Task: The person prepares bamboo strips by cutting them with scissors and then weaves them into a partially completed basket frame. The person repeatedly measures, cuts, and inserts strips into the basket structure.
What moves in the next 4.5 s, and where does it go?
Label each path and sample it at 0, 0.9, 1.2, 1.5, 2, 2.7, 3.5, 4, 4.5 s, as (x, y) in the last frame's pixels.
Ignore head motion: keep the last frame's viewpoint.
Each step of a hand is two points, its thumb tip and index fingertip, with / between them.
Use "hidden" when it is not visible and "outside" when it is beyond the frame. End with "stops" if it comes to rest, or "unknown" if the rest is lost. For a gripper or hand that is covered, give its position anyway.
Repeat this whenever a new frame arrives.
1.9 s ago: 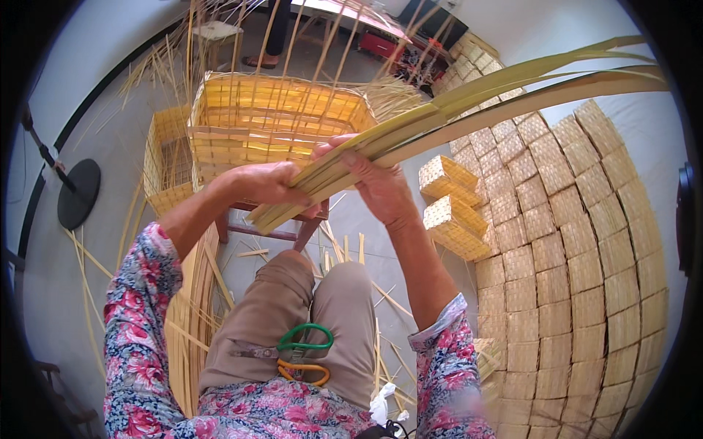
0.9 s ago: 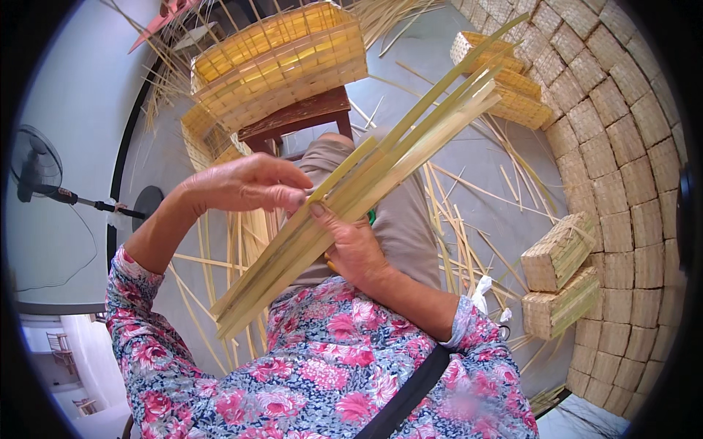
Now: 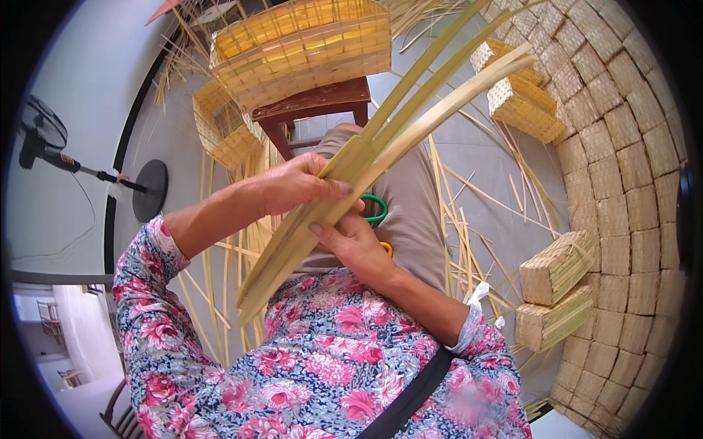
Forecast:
scissors with green and orange handles: (373, 219) (401, 236) (379, 231) (372, 226) (368, 228) (345, 237) (342, 231) (349, 242) (342, 234)
bundle of wide bamboo strips: (335, 192) (266, 201) (276, 212) (278, 217) (274, 222) (254, 233) (246, 246) stops
left hand: (352, 190)/(360, 196) (278, 201)/(285, 209) (290, 212)/(294, 221) (299, 212)/(301, 222) (296, 214)/(298, 223) (281, 221)/(281, 231) (279, 228)/(282, 237) stops
right hand: (314, 222)/(306, 214) (393, 271)/(394, 241) (370, 255)/(371, 248) (363, 249)/(362, 240) (354, 247)/(358, 243) (338, 254)/(349, 253) (325, 243)/(337, 259) (337, 257)/(355, 259) (327, 246)/(349, 256)

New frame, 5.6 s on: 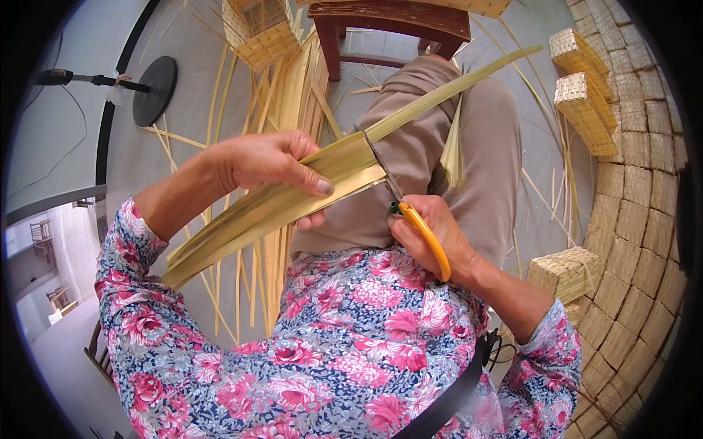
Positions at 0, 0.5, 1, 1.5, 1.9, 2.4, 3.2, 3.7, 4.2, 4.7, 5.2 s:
scissors with green and orange handles: (399, 202) (398, 202) (402, 198) (436, 235) (566, 160) (514, 188) (506, 216) (493, 219) stops
bundle of wide bamboo strips: (275, 203) (273, 204) (269, 206) (260, 180) (316, 125) (337, 186) (285, 144) (267, 173) (274, 196) (283, 193) (281, 169)
bunch of tapered bamboo offcuts: (454, 148) (454, 148) (454, 148) (454, 148) (454, 148) (459, 133) (452, 55) (434, 67) (430, 95) (433, 90) (440, 86)
bunch of green bamboo strips: hidden hidden hidden hidden hidden (471, 153) (471, 153) (471, 153) (464, 137) (448, 147) (492, 151)
left hand: (331, 190)/(326, 203) (326, 189)/(323, 201) (329, 190)/(324, 205) (289, 157)/(301, 168) (391, 69)/(388, 90) (420, 152)/(398, 157) (310, 171)/(330, 136) (297, 209)/(315, 182) (308, 241)/(329, 221) (321, 237)/(338, 220) (313, 214)/(333, 191)
right hand: (393, 223)/(407, 229) (384, 222)/(400, 233) (392, 222)/(402, 224) (417, 258)/(434, 252) (530, 157)/(535, 178) (496, 180)/(502, 199) (498, 225)/(503, 218) (469, 200)/(471, 201) (437, 165)/(457, 160) (437, 169)/(440, 161) (474, 158)/(472, 155)

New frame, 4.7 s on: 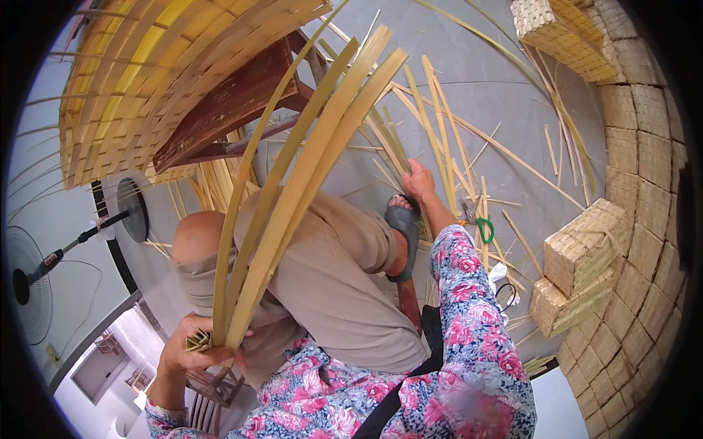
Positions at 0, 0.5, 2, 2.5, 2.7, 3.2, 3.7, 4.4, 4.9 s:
bundle of wide bamboo strips: (199, 340) (195, 321) (190, 324) (183, 332) (186, 325) (195, 303) (220, 309) (167, 318) (160, 308)
bunch of tapered bamboo offcuts: (288, 176) (266, 198) (249, 198) (274, 169) (274, 168) (232, 200) (310, 334) (285, 332) (285, 332)
bunch of green bamboo strips: (398, 159) (441, 153) (431, 183) (397, 164) (410, 165) (502, 169) (464, 370) (284, 317) (277, 305)
left hand: (230, 357)/(245, 336) (224, 341)/(238, 314) (220, 342)/(234, 318) (217, 352)/(233, 330) (220, 348)/(236, 323) (222, 325)/(233, 296) (238, 331)/(253, 324) (178, 315)/(182, 302) (180, 296)/(185, 285)
right hand: (405, 175)/(407, 164) (435, 156)/(433, 151) (415, 172)/(426, 167) (394, 175)/(403, 169) (404, 175)/(410, 167) (490, 176)/(486, 164) (468, 293)/(460, 279) (334, 285)/(316, 277) (291, 291)/(302, 270)

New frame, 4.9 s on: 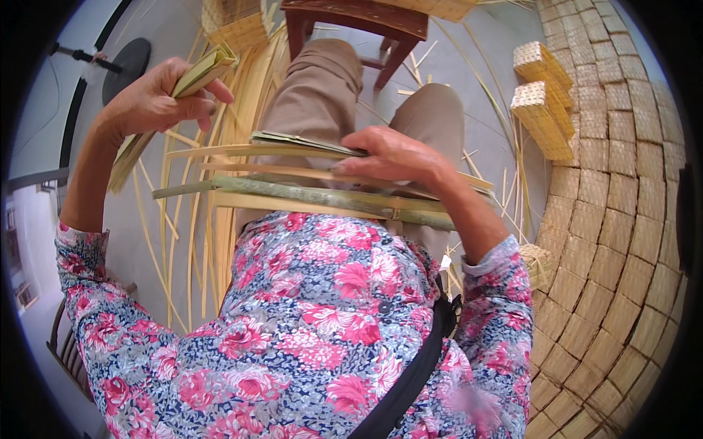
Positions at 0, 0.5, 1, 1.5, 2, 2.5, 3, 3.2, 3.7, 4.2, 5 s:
bundle of wide bamboo strips: (165, 110) (330, 88) (356, 114) (362, 118) (353, 115) (370, 121) stops
bunch of green bamboo strips: (346, 165) (399, 185) (427, 191) (349, 173) stops
single yellow-green bamboo strip: hidden hidden hidden hidden hidden (570, 81) hidden hidden hidden hidden (599, 54)
large unfinished woven basket: (428, 7) (428, 7) (428, 7) (428, 7) (428, 7) (428, 7) outside outside outside outside outside
red-brown wooden stool: (355, 22) (355, 22) (355, 22) (355, 22) (355, 22) (355, 22) (356, 32) (356, 31) (357, 53) stops
left hand: (211, 108)/(220, 105) (457, 145)/(450, 123) (453, 166)/(467, 143) (278, 77)/(279, 75) (287, 73)/(277, 71) outside (334, 21)/(338, 25) (340, 18)/(341, 20) (334, 44)/(335, 50) outside unknown
right hand: (344, 169)/(353, 160) (302, 151)/(310, 130) (342, 183)/(339, 160) (457, 146)/(458, 136) (456, 150)/(458, 141) (548, 117)/(545, 117) outside outside (482, 8)/(479, 13) (485, 23)/(478, 21) (516, 41)/(510, 34)

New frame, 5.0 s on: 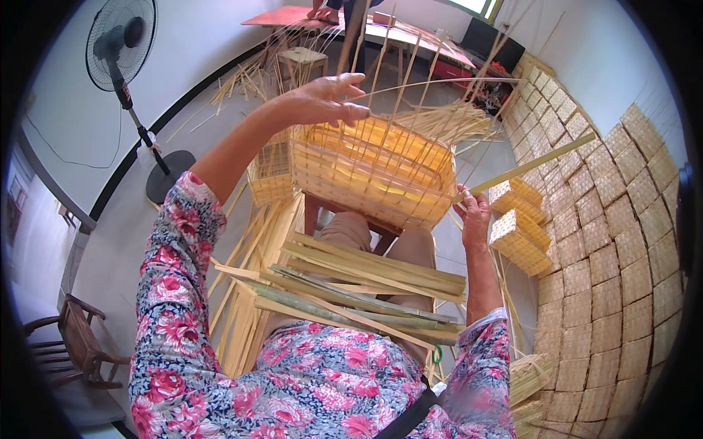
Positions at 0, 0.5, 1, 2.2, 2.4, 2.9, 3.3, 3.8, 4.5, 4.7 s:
single yellow-green bamboo strip: (527, 167) (535, 157) (552, 184) (553, 138) (605, 178) (367, 124) (352, 151) (376, 153) (371, 164) (365, 165)
left hand: (365, 111)/(362, 75) (407, 131)/(411, 101) (425, 163)/(441, 129) (432, 181)/(453, 178) (423, 201)/(444, 202) (415, 217)/(432, 212) (426, 185)/(443, 146) (269, 104)/(274, 95) (276, 134)/(279, 132) (275, 137)/(277, 137)
right hand: (466, 191)/(463, 187) (453, 192)/(451, 186) (468, 188)/(466, 179) (456, 186)/(453, 176) (481, 189)/(477, 184) (460, 183)/(460, 183) (469, 191)/(460, 183) (472, 185)/(470, 184) (460, 192)/(458, 193) (459, 192)/(458, 192)

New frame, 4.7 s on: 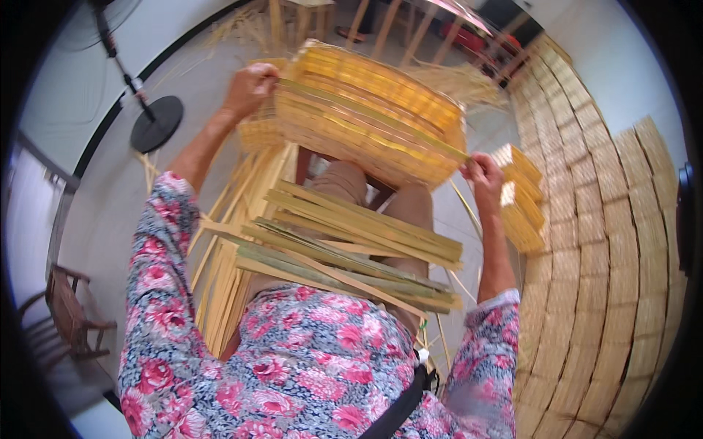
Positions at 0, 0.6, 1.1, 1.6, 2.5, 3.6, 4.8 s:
single yellow-green bamboo strip: hidden hidden hidden hidden (379, 216) (385, 178) (409, 187)
left hand: (273, 77)/(276, 76) (356, 101)/(360, 95) (343, 127)/(346, 121) (305, 192)/(305, 191) (308, 181)/(311, 179) (296, 128)/(293, 134) (320, 168)/(333, 151)
right hand: (471, 160)/(469, 159) (478, 161)/(477, 158) (466, 176)/(469, 168) (442, 247)/(444, 254) (453, 240)/(453, 241) (469, 232)/(465, 234) (494, 235)/(491, 240)

